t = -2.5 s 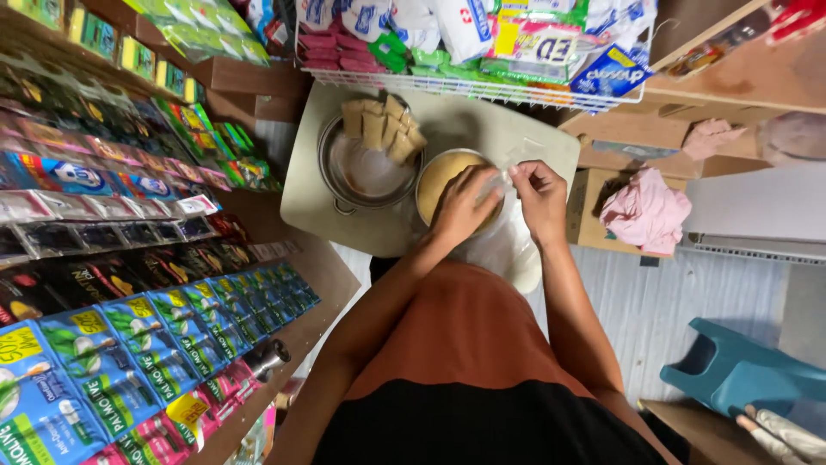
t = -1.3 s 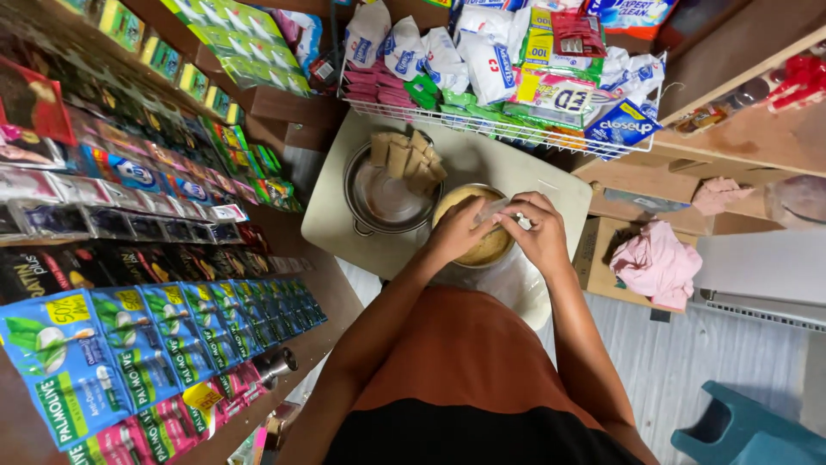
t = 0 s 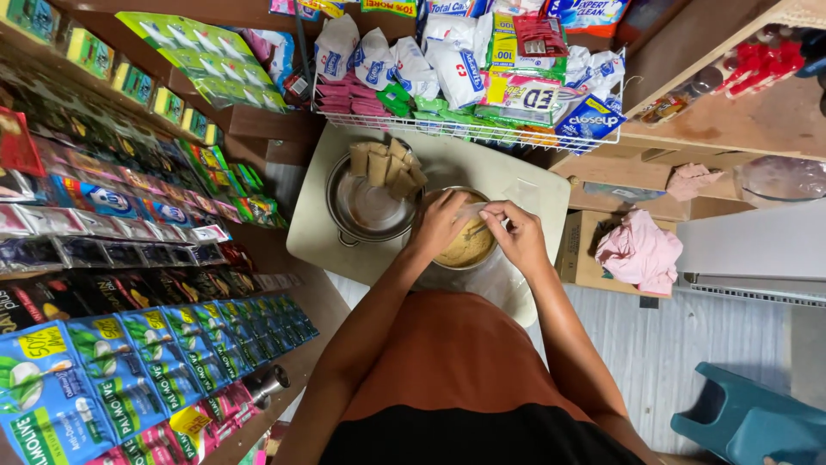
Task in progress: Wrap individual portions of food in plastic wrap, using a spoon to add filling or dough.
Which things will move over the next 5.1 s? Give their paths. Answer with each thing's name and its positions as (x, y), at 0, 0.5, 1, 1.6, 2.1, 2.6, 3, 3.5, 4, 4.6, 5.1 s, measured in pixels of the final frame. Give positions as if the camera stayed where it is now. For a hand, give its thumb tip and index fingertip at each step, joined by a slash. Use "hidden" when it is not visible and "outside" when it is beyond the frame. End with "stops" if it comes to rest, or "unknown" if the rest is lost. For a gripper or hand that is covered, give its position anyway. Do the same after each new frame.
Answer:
small clear plastic bag: (472, 212) (469, 215) (472, 218) (465, 221) (467, 220) (450, 212) (444, 215) (437, 211) (438, 214) stops
metal spoon: (476, 230) (476, 230) (476, 230) (476, 230) (476, 230) (476, 230) (485, 227) (479, 230) (480, 228) (501, 199) (456, 214)
left hand: (465, 217)/(466, 198) (480, 225)/(476, 211) (463, 233)/(464, 230) (474, 232)/(466, 213) (468, 224)/(458, 213) (453, 216)/(444, 206) (442, 217)/(433, 207) (443, 214)/(429, 208) (442, 214)/(424, 219) (441, 212)/(429, 213) (450, 220)/(442, 209)
right hand: (483, 215)/(485, 211) (485, 219)/(484, 210) (494, 217)/(493, 211) (479, 232)/(474, 223) (479, 235)/(475, 220) (509, 199)/(509, 195) (495, 222)/(503, 211) (487, 223)/(486, 222) (500, 218)/(493, 221) (540, 189)/(529, 190) (474, 214)/(468, 208)

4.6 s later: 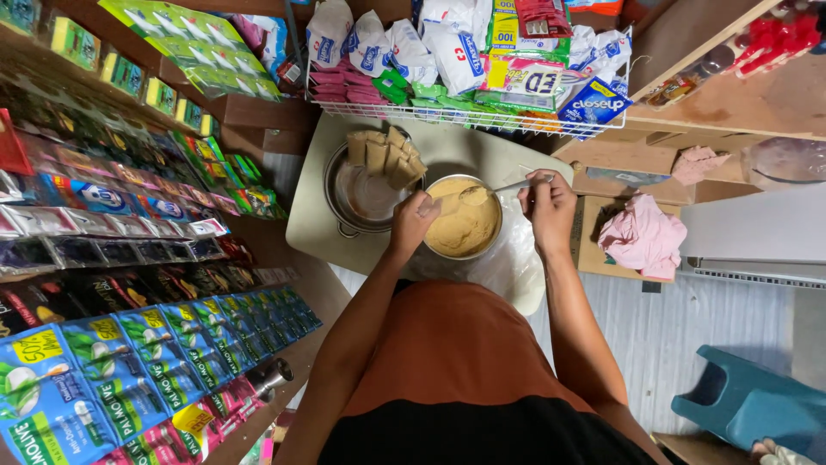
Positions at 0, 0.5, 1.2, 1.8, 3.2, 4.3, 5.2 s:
metal spoon: (501, 189) (455, 205) (480, 195) (493, 201) (493, 190) (503, 188) (492, 193)
right hand: (540, 178)/(529, 178) (473, 204)/(467, 199) (508, 188)/(500, 189) (521, 192)/(511, 195) (532, 183)/(522, 185) (543, 174)/(530, 177) (538, 182)/(528, 185)

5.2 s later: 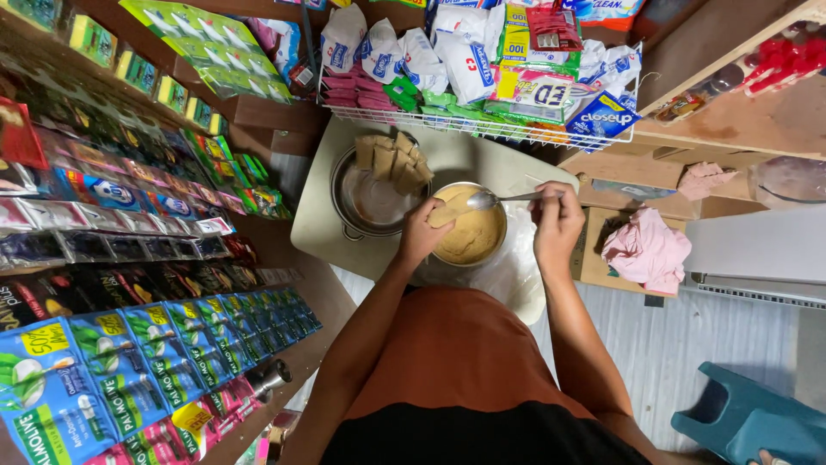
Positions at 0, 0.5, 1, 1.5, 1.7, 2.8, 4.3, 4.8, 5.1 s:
metal spoon: (501, 199) (493, 201) (491, 214) (507, 192) (486, 199) (488, 230) (476, 206) (490, 194) (479, 216)
right hand: (547, 189)/(536, 192) (507, 199)/(503, 197) (514, 205)/(505, 206) (548, 177)/(537, 181) (513, 187)/(503, 190) (491, 221)/(489, 218) (502, 206)/(495, 204) (523, 190)/(513, 190) (484, 205)/(475, 207)

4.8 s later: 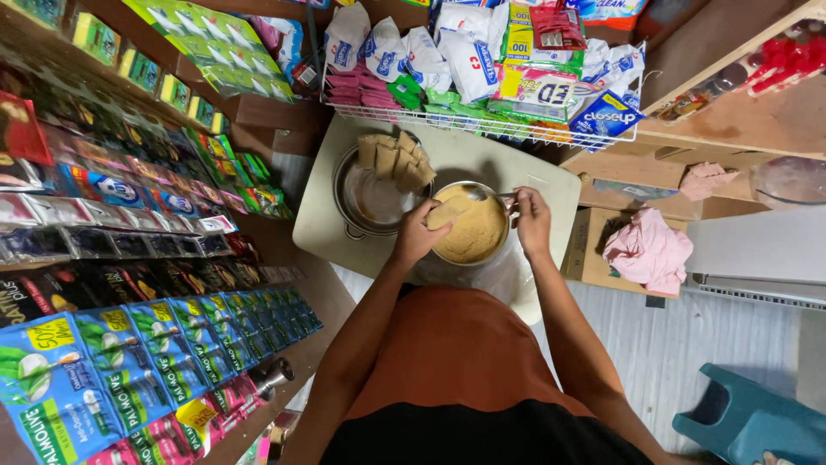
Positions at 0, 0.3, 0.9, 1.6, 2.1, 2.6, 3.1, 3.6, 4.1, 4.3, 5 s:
metal spoon: (492, 194) (481, 216) (506, 200) (463, 212) (498, 199) (477, 228) (502, 213) (504, 193) (468, 208) (492, 199) (487, 230)
right hand: (525, 190)/(515, 190) (485, 205)/(477, 207) (540, 194)/(528, 195) (481, 209)/(473, 206) (542, 189)/(531, 190) (487, 219)/(484, 219) (534, 202)/(523, 204) (540, 178)/(528, 183) (493, 212)/(487, 207) (528, 195)/(520, 194) (493, 226)/(490, 225)

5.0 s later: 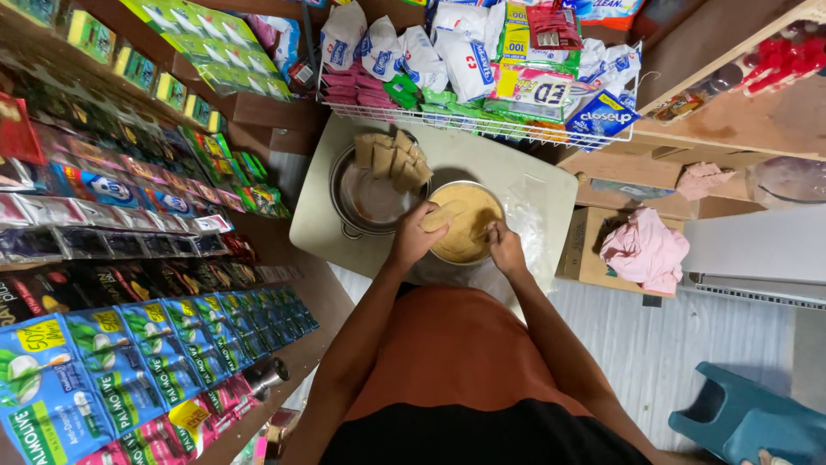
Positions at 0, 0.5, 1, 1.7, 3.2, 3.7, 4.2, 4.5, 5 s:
small clear plastic bag: (439, 217) (443, 217) (445, 218) (444, 215) (471, 196) (474, 199) (465, 223) (462, 215) (466, 223)
metal spoon: (487, 230) (510, 204) (488, 199) (518, 193) hidden hidden hidden hidden hidden
left hand: (448, 224)/(438, 211) (451, 224)/(442, 210) (454, 224)/(444, 208) (454, 223)/(444, 205) (495, 197)/(473, 179) (488, 198)/(488, 163) (465, 170)/(469, 166) (468, 172)/(470, 170) (461, 177)/(465, 171)
right hand: (493, 227)/(490, 225) (546, 191)/(536, 194) (515, 185)/(504, 188) (552, 190)/(544, 191) (455, 229)/(450, 218) (462, 230)/(461, 218) (459, 241)/(441, 230) (457, 235)/(447, 209) (472, 205)/(456, 202)

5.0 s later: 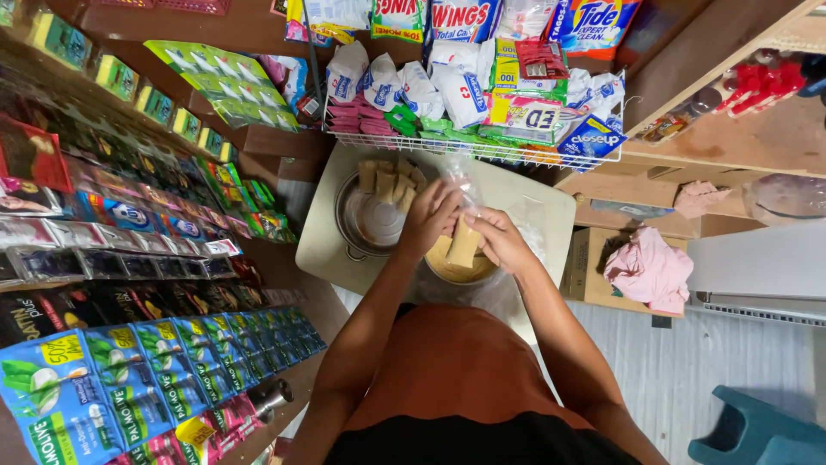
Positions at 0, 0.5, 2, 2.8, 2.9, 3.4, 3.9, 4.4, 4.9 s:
small clear plastic bag: (463, 239) (471, 238) (471, 215) (453, 221) (452, 218) (430, 210) (388, 190) (397, 192) (386, 189)
left hand: (457, 196)/(461, 190) (469, 265)/(471, 252) (439, 220)/(453, 205) (447, 222)/(444, 206) (449, 220)/(446, 206) (425, 211)/(421, 195) (406, 195)/(404, 194) (410, 198)/(409, 195) (418, 212)/(419, 212)
right hand: (468, 222)/(454, 220) (489, 199)/(467, 205) (485, 234)/(479, 213) (465, 232)/(463, 216) (466, 229)/(464, 214) (450, 225)/(453, 208) (469, 248)/(465, 233) (497, 270)/(493, 259) (516, 257)/(518, 265)

